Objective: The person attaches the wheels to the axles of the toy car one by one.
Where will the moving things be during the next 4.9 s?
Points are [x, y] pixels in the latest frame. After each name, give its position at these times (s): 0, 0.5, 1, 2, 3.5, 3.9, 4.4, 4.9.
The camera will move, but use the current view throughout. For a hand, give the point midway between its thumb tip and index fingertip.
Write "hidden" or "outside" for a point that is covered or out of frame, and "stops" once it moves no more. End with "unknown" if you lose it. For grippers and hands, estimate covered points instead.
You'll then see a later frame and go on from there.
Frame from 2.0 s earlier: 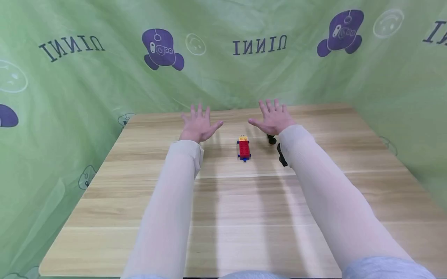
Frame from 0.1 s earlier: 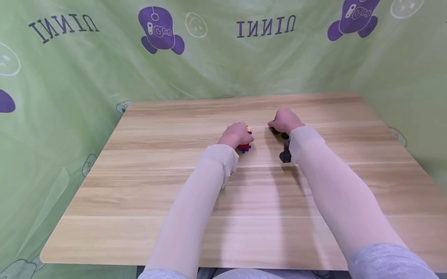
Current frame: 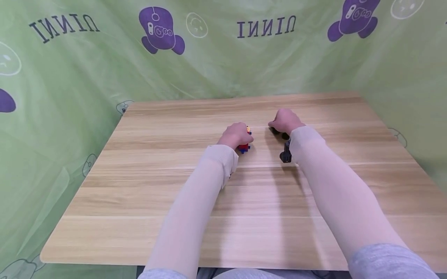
red, yellow and blue toy car: [245, 140] [242, 140] [242, 140] [242, 127] [253, 120] stops
black toy wheel: hidden hidden hidden [270, 105] [259, 105] stops
left hand: [247, 139] [246, 139] [246, 139] [242, 123] [251, 118] stops
right hand: [275, 126] [276, 123] [276, 120] [267, 104] [260, 105] stops

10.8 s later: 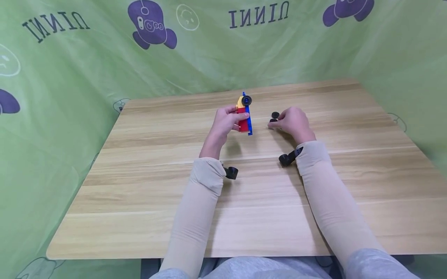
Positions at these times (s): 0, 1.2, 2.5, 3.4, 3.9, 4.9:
red, yellow and blue toy car: [244, 114] [244, 114] [241, 108] [237, 104] [235, 104] [232, 104]
black toy wheel: [247, 100] [246, 100] [243, 94] [238, 91] [236, 90] [232, 91]
black toy wheel: [273, 121] [269, 110] [260, 90] [247, 113] [246, 113] [242, 114]
left hand: [247, 110] [246, 110] [243, 104] [241, 102] stops
right hand: [275, 124] [271, 111] [261, 91] [247, 114] [245, 116] [243, 117]

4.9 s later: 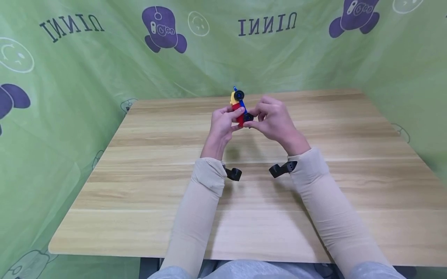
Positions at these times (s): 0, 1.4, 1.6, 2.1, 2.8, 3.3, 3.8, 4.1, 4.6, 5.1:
red, yellow and blue toy car: [239, 108] [239, 108] [237, 109] [243, 110] [249, 111] [252, 114] stops
black toy wheel: [239, 95] [237, 96] [233, 98] [233, 102] [238, 104] [246, 103] stops
black toy wheel: [249, 118] [247, 118] [243, 120] [240, 125] [243, 126] stops
black toy wheel: [287, 132] [287, 132] [287, 132] [287, 132] [287, 132] [283, 133] [282, 132] [278, 128] [276, 108] [270, 102]
right hand: [249, 121] [247, 121] [246, 122] [281, 103] [285, 135] [286, 135] [281, 134] [277, 129] [272, 107] [268, 102]

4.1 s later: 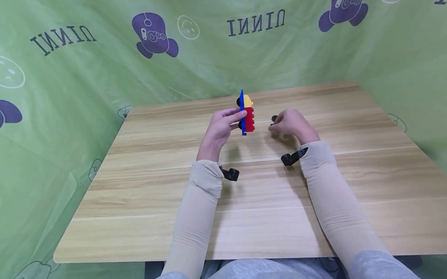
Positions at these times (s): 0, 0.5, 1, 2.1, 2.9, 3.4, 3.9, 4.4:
black toy wheel: [273, 126] [268, 106] [261, 100] [250, 99] [248, 100] [248, 102] [249, 104] [251, 104]
left hand: [246, 109] [246, 108] [246, 108] [250, 109] [252, 110] [254, 112] stops
right hand: [272, 127] [264, 105] [259, 100] [248, 99] [248, 100] [247, 103] [249, 104] [250, 106]

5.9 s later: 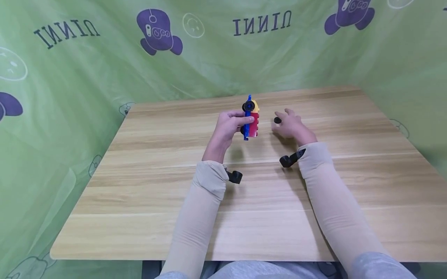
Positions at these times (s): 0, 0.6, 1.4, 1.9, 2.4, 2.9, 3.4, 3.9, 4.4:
red, yellow and blue toy car: [251, 118] [251, 118] [247, 114] [244, 110] [242, 108] [242, 108] [239, 105] [238, 104] [236, 102]
black toy wheel: [242, 130] [242, 130] [240, 127] [238, 123] [237, 122] [237, 122] [235, 119] [233, 119] hidden
black toy wheel: [249, 106] [249, 106] [243, 102] [237, 97] [235, 95] [236, 95] [232, 92] [232, 91] [229, 90]
black toy wheel: [277, 120] [276, 122] [275, 123] [266, 104] [265, 96] [262, 98] [255, 106] [245, 115] [238, 115]
left hand: [252, 115] [252, 115] [250, 112] [245, 106] [243, 104] [243, 103] [240, 101] [239, 100] [236, 97]
right hand: [275, 119] [275, 123] [274, 123] [264, 105] [263, 97] [260, 100] [253, 109] [242, 115] [238, 117]

